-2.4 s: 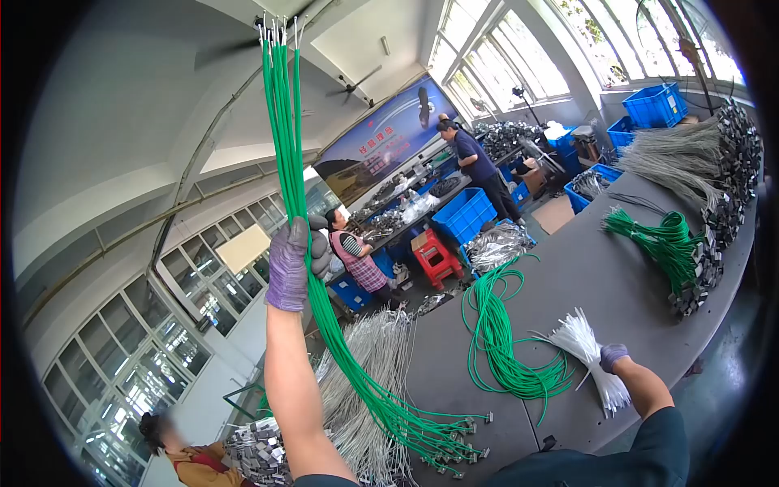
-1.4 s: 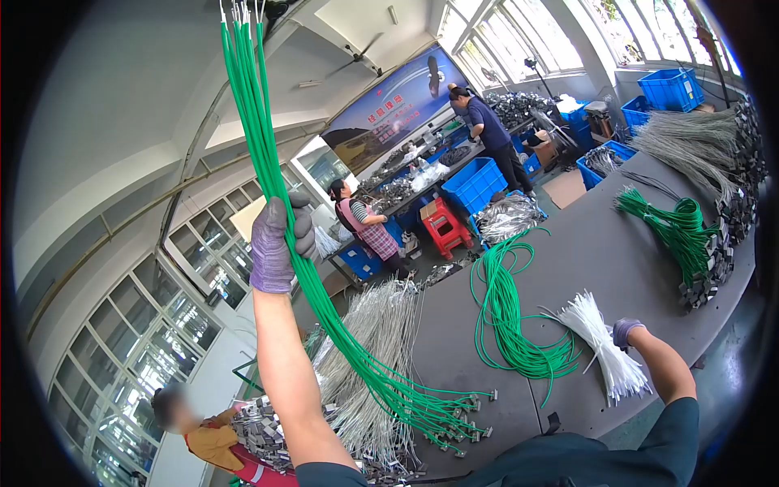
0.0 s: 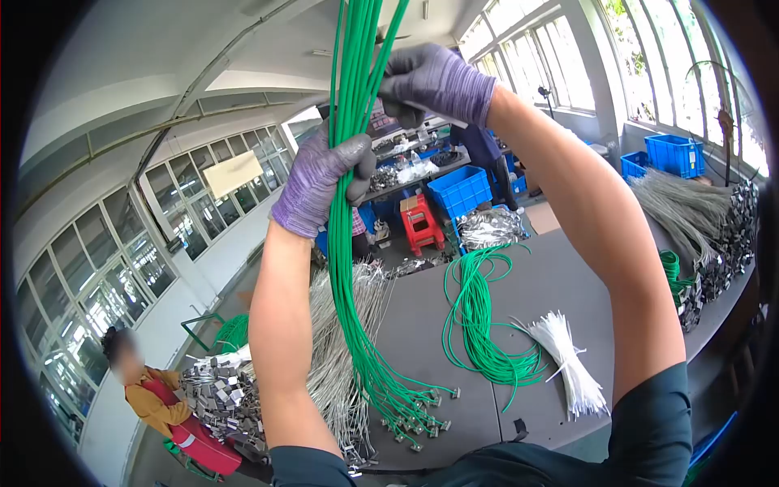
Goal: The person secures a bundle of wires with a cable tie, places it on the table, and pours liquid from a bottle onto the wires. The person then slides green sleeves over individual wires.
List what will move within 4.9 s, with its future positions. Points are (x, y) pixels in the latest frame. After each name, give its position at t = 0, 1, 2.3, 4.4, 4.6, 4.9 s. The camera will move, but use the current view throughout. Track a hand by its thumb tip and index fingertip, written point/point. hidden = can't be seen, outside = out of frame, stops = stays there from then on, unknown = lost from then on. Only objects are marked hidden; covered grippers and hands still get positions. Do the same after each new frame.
bundle of green-sleeved wires with metal ends: (341, 231) (336, 240) (318, 235) hidden hidden (345, 262)
white cable tie: (426, 113) hidden (321, 124) hidden hidden hidden
left hand: (367, 142)/(366, 145) (359, 126)/(353, 117) (293, 114)/(344, 129) unknown
right hand: (375, 86)/(381, 98) (290, 103)/(300, 98) (330, 79)/(320, 88) unknown

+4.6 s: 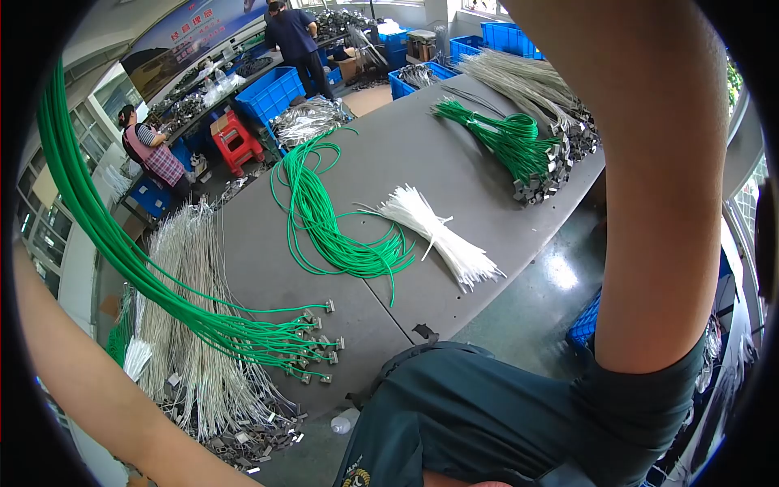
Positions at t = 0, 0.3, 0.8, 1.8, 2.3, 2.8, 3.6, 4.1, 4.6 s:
bundle of green-sleeved wires with metal ends: hidden (83, 201) (66, 201) (62, 149) (72, 169) (93, 156) (136, 138) (118, 143) (102, 149)

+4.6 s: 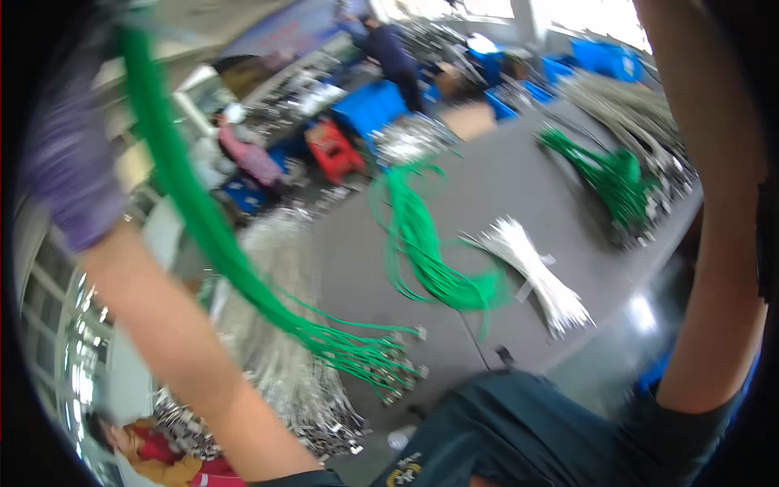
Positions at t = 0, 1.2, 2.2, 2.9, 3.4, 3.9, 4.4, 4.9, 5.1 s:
bundle of green-sleeved wires with metal ends: (195, 201) (178, 223) (318, 255) (405, 272) (423, 324) (417, 327) (424, 312) (416, 317) (400, 320)
white cable tie: (141, 17) (138, 40) hidden (558, 358) (546, 366) (471, 317) (404, 270) (354, 234) (381, 212)
right hand: outside/(256, 3) outside (392, 93)/(380, 66) (518, 344)/(521, 345) (533, 380)/(537, 379) (433, 265)/(436, 265) (401, 254)/(401, 254) (395, 268)/(395, 270) (377, 260)/(363, 256)

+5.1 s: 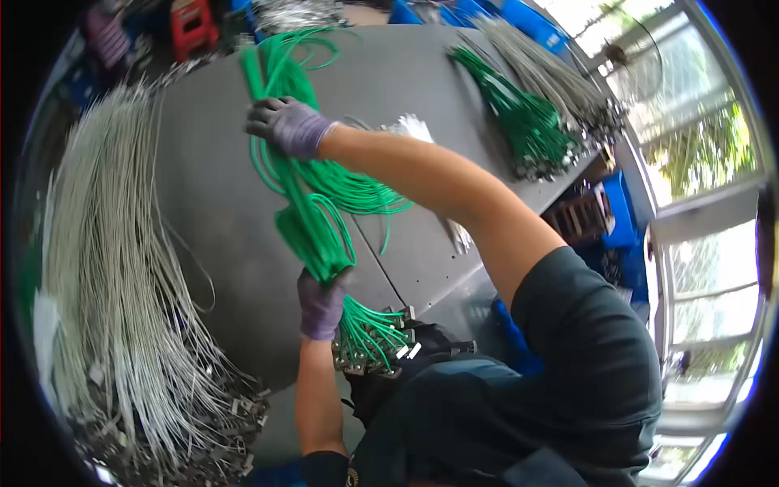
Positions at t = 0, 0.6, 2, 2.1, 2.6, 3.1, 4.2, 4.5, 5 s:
bundle of green-sleeved wires with metal ends: (310, 231) (542, 120) (533, 111) (533, 108) (549, 104) (547, 102) (551, 112) (546, 110) (543, 106)
white cable tie: (293, 60) (542, 11) (511, 53) (511, 54) (519, 56) (520, 59) (523, 61) (523, 61) hidden
left hand: (349, 270)/(338, 259) (568, 137)/(555, 119) (540, 129)/(526, 121) (543, 134)/(529, 124) (551, 129)/(528, 120) (553, 103)/(532, 89) (553, 103)/(548, 99) (550, 117)/(545, 105) (482, 205)/(473, 204)
right hand: (270, 135)/(249, 128) (584, 167)/(586, 125) (553, 115)/(549, 97) (555, 114)/(549, 96) (566, 109)/(560, 97) (563, 114)/(560, 102) (560, 118)/(556, 107) (559, 119)/(556, 106) (563, 117)/(557, 98)

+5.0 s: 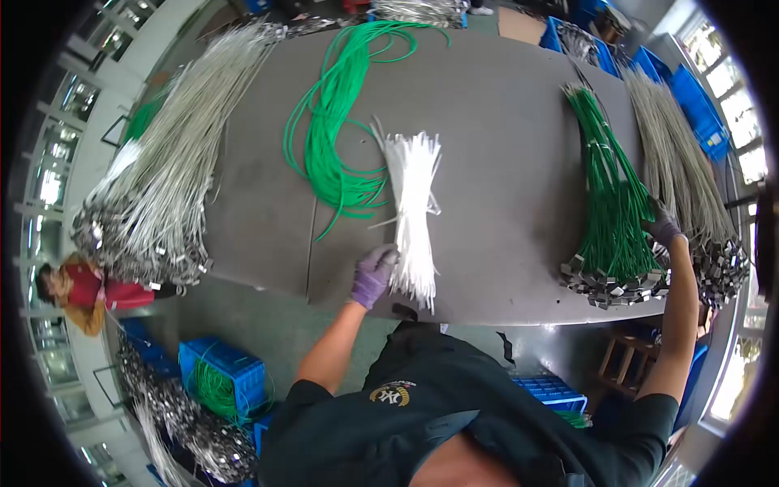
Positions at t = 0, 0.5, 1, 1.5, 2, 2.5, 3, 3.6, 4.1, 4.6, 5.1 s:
small bunch of green sleeves: hidden hidden hidden (320, 102) (317, 96) (287, 102) (267, 112) (253, 129) (258, 140) (254, 143) (261, 136)
left hand: (394, 255)/(393, 249) (339, 324)/(336, 318) (257, 310)/(258, 304) (254, 309)/(254, 305) (255, 307)/(254, 303) (231, 226)/(232, 220) (262, 195)/(275, 190) (242, 194)/(247, 193) (237, 207)/(247, 204) (253, 226)/(262, 221) (212, 245)/(201, 245)
right hand: (644, 225)/(651, 194) (533, 179)/(528, 150) (330, 155)/(356, 128) (326, 155)/(340, 152) (327, 138)/(330, 137) (282, 133)/(285, 135) (258, 158)/(260, 160) (256, 237)/(260, 237) (262, 212)/(265, 216) (252, 242)/(254, 239) (277, 223)/(275, 220)

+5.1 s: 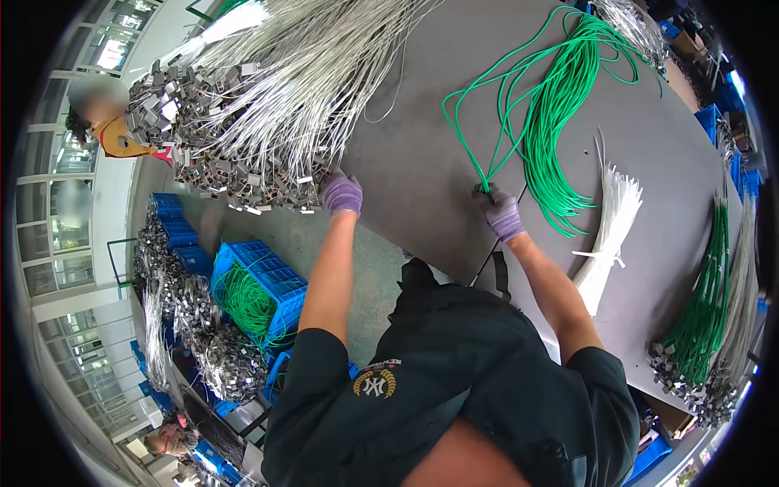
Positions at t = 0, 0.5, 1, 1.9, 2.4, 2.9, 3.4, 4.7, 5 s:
small bunch of green sleeves: (502, 83) (502, 80) (478, 87) (473, 97) (484, 92) (492, 92) (490, 92) (462, 94) (456, 99)
thin silver wires with metal ends: (363, 103) (364, 94) (383, 207) (369, 252) (371, 238) (378, 239) (376, 243) (399, 241) (391, 244)
left hand: (353, 175)/(335, 168) (365, 192)/(366, 194) (377, 368)/(378, 371) (365, 371)/(367, 368) (361, 332)/(365, 333) (361, 331)/(365, 333) (360, 332)/(363, 334) (376, 317)/(379, 322) (372, 303)/(376, 309)
right hand: (479, 197)/(477, 191) (482, 187)/(483, 181) (386, 169)/(385, 169) (373, 165)/(367, 167) (386, 135)/(384, 136) (406, 110)/(404, 115) (402, 111)/(400, 116) (411, 177)/(407, 182) (399, 199)/(397, 203)

